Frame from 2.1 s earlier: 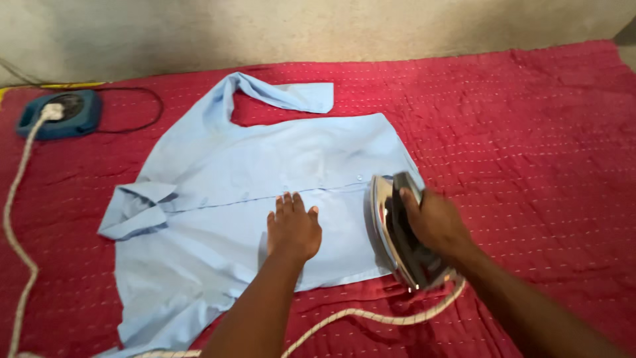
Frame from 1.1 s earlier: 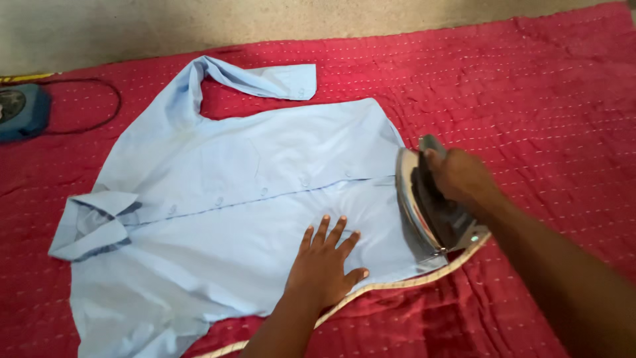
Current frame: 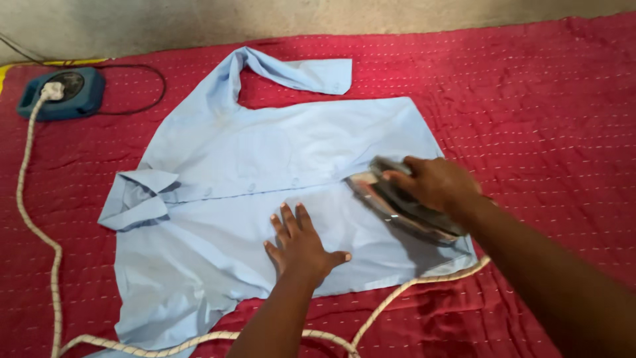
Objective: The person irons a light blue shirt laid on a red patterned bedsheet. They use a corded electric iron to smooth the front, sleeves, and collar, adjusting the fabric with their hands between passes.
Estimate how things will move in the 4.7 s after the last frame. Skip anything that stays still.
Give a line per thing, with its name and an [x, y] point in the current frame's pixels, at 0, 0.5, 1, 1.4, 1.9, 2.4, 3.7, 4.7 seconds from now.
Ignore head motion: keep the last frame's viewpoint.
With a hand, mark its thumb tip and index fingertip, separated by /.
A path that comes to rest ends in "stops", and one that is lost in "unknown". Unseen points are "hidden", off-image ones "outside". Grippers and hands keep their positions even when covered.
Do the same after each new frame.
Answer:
dark gray electric iron: [407, 203] [442, 223] [491, 202] [387, 216] [365, 226] [310, 252] [289, 172] [44, 143]
white braided iron cord: [129, 348] [129, 348] [129, 348] [129, 348] [129, 348] [129, 348] [164, 257] outside
left hand: [347, 258]/[294, 206] [342, 265]/[296, 210] [318, 263]/[292, 224] [283, 243]/[266, 216] [265, 232]/[252, 215] [221, 240]/[214, 228] [159, 259]/[150, 243] outside
right hand: [385, 176]/[402, 175] [429, 191]/[444, 194] [478, 157]/[490, 173] [365, 184]/[388, 197] [338, 207]/[365, 210] [279, 242]/[315, 235] [278, 120]/[292, 139] [71, 143]/[64, 145]

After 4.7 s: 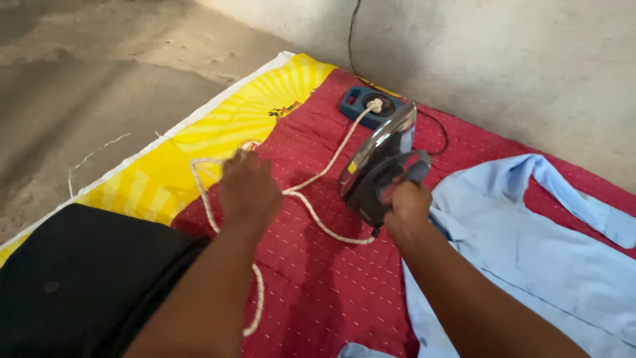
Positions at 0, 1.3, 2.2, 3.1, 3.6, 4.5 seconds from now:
dark gray electric iron: [382, 167] [385, 171] [381, 163] [380, 162] [379, 163] [377, 185]
white braided iron cord: [234, 184] [252, 207] [244, 218] stops
left hand: [267, 181]/[264, 166] [329, 210]/[321, 193] [341, 213]/[331, 193] [329, 247]/[320, 213] [335, 242]/[325, 210] [429, 270]/[400, 235]
right hand: [401, 179]/[397, 178] [351, 207]/[367, 193] [347, 205]/[370, 190] [354, 202]/[366, 186] [352, 205]/[371, 189] [503, 265]/[498, 257]

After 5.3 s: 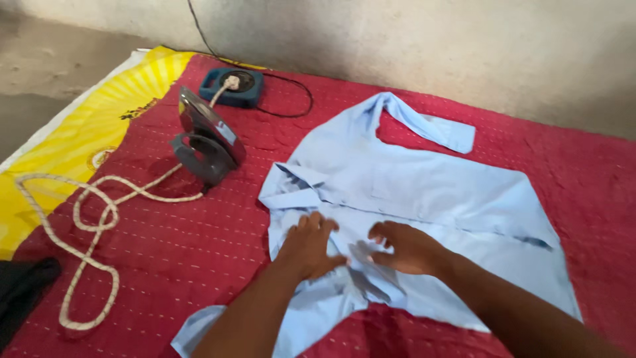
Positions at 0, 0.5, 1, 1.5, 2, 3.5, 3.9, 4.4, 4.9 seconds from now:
light blue shirt: [407, 219] [403, 219] [401, 229] [386, 243] [385, 235] [397, 247] [399, 261] [382, 283] [397, 264]
left hand: [344, 263]/[329, 223] [324, 264]/[331, 253] [318, 270]/[315, 260] [319, 217]/[325, 210] [329, 207]/[335, 200] [350, 188]/[363, 176] [358, 207]/[372, 197] [338, 246]/[336, 243] [334, 200]/[330, 190]
right hand: [374, 259]/[372, 239] [433, 278]/[415, 261] [428, 297]/[418, 267] [458, 252]/[445, 236] [453, 224]/[436, 210] [485, 230]/[488, 224] [469, 242]/[467, 232] [464, 270]/[458, 259] [504, 247]/[501, 241]

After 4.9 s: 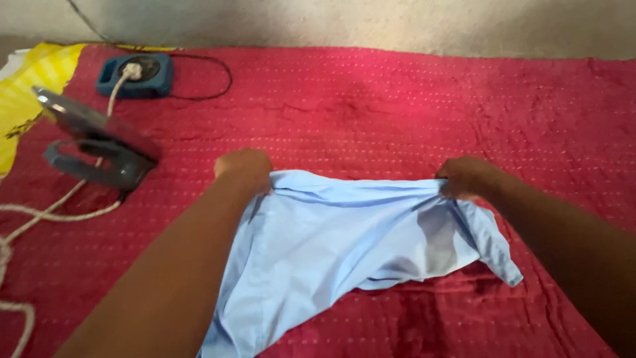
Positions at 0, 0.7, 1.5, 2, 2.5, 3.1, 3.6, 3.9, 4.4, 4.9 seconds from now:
light blue shirt: [343, 234] [353, 168] [363, 192] [381, 199] [399, 214] [381, 203] [380, 208] [387, 207] [374, 204] [392, 208]
left hand: [266, 184]/[263, 173] [300, 177]/[286, 166] [251, 241]/[250, 231] [311, 275]/[323, 258] [381, 218]/[375, 195] [429, 180]/[410, 152] [358, 162]/[354, 155] [218, 241]/[237, 223] [232, 216]/[238, 203] [245, 229]/[257, 228]
right hand: [446, 195]/[444, 189] [423, 175]/[432, 163] [436, 254]/[442, 229] [537, 263]/[515, 259] [514, 193]/[495, 188] [468, 144]/[462, 145] [430, 149]/[428, 132] [364, 195]/[352, 185] [247, 238]/[240, 220] [257, 227]/[244, 214]

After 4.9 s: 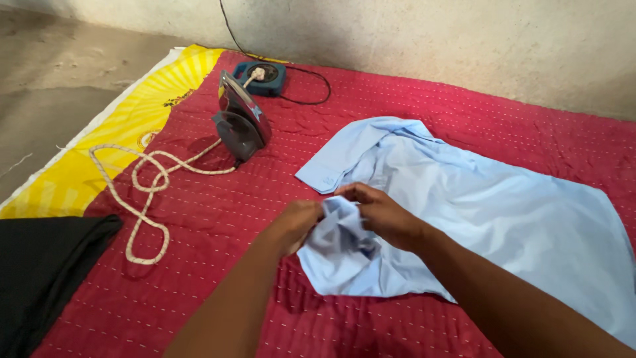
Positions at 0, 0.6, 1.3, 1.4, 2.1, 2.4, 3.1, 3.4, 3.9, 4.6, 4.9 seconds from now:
light blue shirt: [462, 219] [466, 226] [470, 228] [466, 226] [453, 223] [455, 214] [457, 225] [461, 226] [453, 222] [440, 190] [445, 206]
left hand: [328, 211]/[335, 214] [369, 201]/[376, 224] [365, 277]/[383, 263] [344, 273]/[361, 267] [330, 245]/[342, 234] [368, 268]/[383, 230] [336, 229]/[335, 209] [327, 272]/[332, 252] [326, 195]/[320, 201] [362, 140]/[351, 120] [363, 167]/[350, 168]
right hand: [347, 207]/[335, 196] [452, 206]/[426, 200] [415, 301]/[394, 269] [425, 305]/[409, 288] [452, 288]/[446, 274] [424, 263]/[403, 224] [406, 244]/[407, 231] [425, 275]/[410, 255] [408, 213]/[405, 212] [388, 123]/[397, 106] [435, 152]/[456, 136]

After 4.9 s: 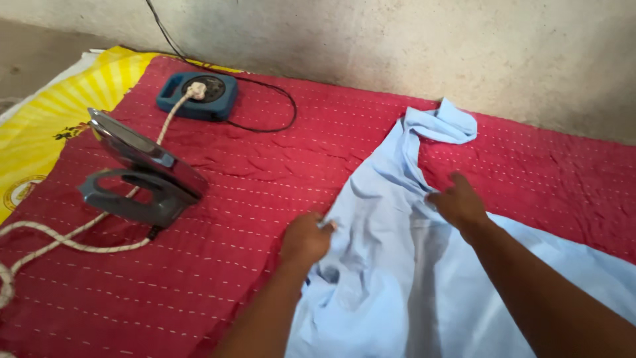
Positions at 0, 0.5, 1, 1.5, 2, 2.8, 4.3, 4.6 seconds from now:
light blue shirt: [447, 278] [426, 278] [431, 279] [431, 282] [428, 287] [420, 288] [381, 297] [381, 297]
left hand: [336, 225]/[320, 221] [278, 222]/[240, 217] [228, 241]/[235, 252] [232, 242]/[231, 235] [239, 260]/[232, 253] outside [446, 300]/[438, 261] [449, 255]/[426, 226]
right hand: [431, 197]/[457, 173] [391, 228]/[404, 194] [328, 305]/[320, 262] outside/[273, 335] outside outside [493, 320]/[501, 279] [477, 275]/[483, 246]

